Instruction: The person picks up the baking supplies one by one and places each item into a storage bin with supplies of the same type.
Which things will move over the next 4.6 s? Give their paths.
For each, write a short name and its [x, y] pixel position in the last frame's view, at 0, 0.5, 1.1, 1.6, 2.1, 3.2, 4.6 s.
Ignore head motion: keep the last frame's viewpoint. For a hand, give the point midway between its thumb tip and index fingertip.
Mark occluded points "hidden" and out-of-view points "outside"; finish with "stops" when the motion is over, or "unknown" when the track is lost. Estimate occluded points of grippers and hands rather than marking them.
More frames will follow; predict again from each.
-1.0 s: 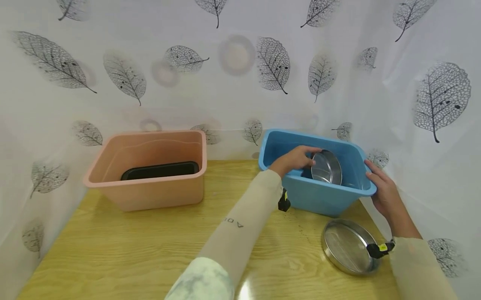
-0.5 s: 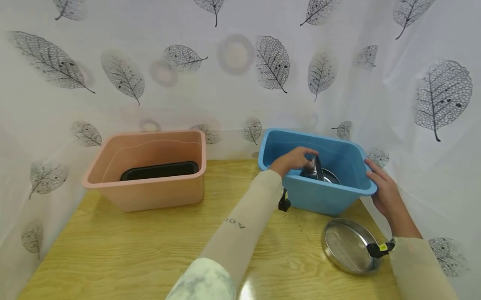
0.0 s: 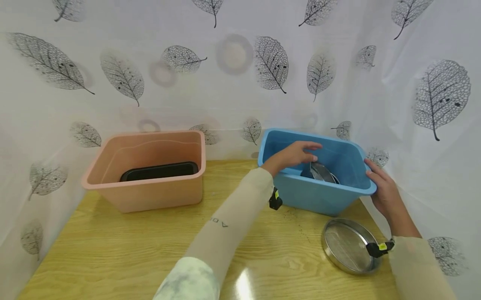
left hand: [320, 152] [324, 154] [318, 172] [325, 206] [324, 222] [334, 234] [328, 227]

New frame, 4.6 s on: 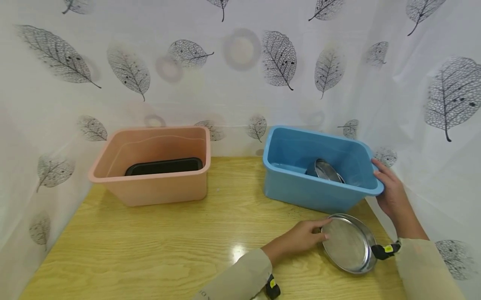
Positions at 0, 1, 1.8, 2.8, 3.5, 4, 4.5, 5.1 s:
round metal sieve: [349, 243] [338, 233] [342, 229] [347, 200] [339, 168] [338, 156] [331, 157] [320, 164]
left hand: [333, 227] [319, 218] [319, 211] [322, 183] [317, 154] [320, 142] [319, 143] [316, 152]

